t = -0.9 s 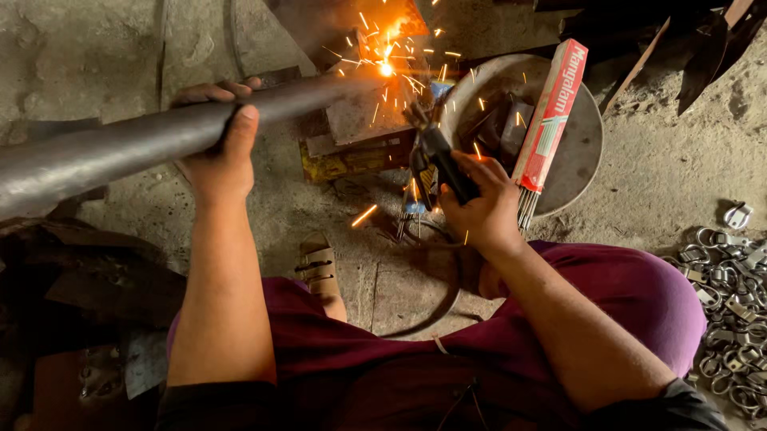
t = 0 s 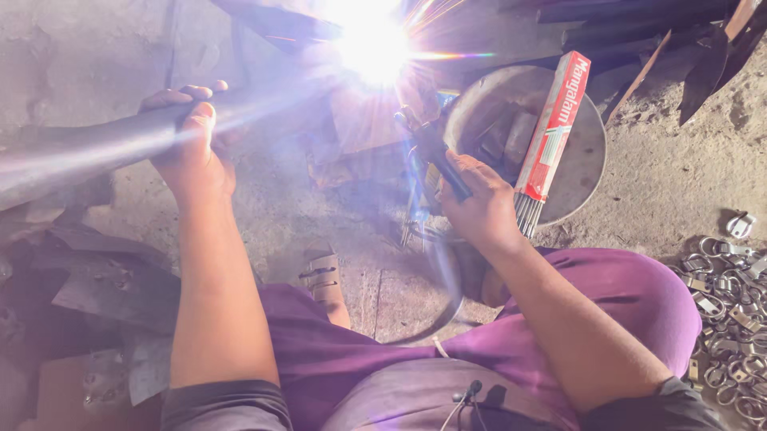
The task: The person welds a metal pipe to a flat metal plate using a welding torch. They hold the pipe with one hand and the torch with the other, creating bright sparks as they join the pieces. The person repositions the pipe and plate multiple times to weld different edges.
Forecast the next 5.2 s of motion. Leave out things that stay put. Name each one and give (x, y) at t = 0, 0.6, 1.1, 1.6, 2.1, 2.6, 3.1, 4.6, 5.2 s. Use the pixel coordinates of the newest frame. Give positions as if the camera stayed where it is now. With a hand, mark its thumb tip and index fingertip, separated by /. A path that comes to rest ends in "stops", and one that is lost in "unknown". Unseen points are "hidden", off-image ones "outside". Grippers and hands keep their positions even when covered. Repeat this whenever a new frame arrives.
black welding electrode holder: (439, 156) (433, 162) (432, 162) (431, 163) (428, 162) (428, 164) (427, 165) (432, 144) (425, 148)
flat dark metal plate: (294, 20) (291, 22) (290, 24) (290, 26) (287, 26) (287, 27) (284, 26) (262, 25) (262, 27)
left hand: (205, 115)/(182, 101) (206, 110)/(175, 98) (207, 112)/(174, 100) (202, 109)/(171, 99) (201, 113)/(172, 97) (199, 112)/(172, 97) (197, 109)/(169, 96) (188, 105)/(159, 96) (185, 110)/(160, 98)
right hand: (446, 180)/(449, 151) (443, 189)/(444, 160) (442, 188)/(442, 160) (441, 189)/(440, 161) (438, 188)/(439, 163) (430, 187)/(435, 165) (428, 187)/(433, 167) (432, 169)/(441, 145) (433, 170)/(436, 146)

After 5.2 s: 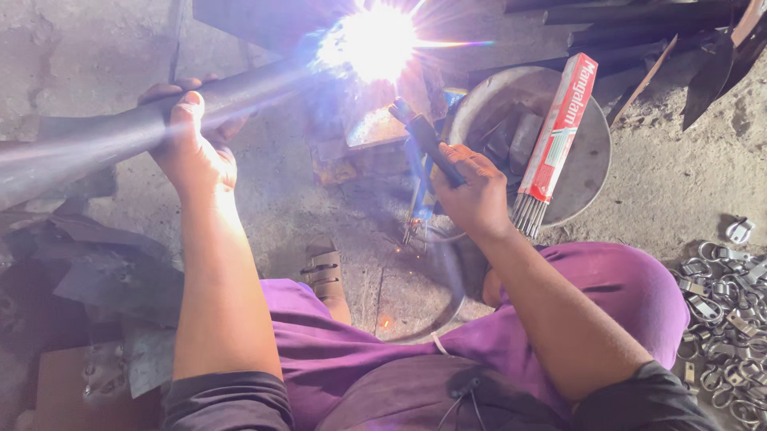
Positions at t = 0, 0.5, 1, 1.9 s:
black welding electrode holder: (433, 146) (432, 146) (431, 147) (531, 103)
flat dark metal plate: (273, 20) (272, 21) (273, 22) (302, 20)
left hand: (195, 102)/(169, 89) (194, 102)/(168, 89) (191, 101)/(167, 88) (250, 97)/(219, 86)
right hand: (440, 169)/(443, 144) (439, 169)/(442, 144) (438, 170)/(439, 146) (540, 118)/(522, 116)

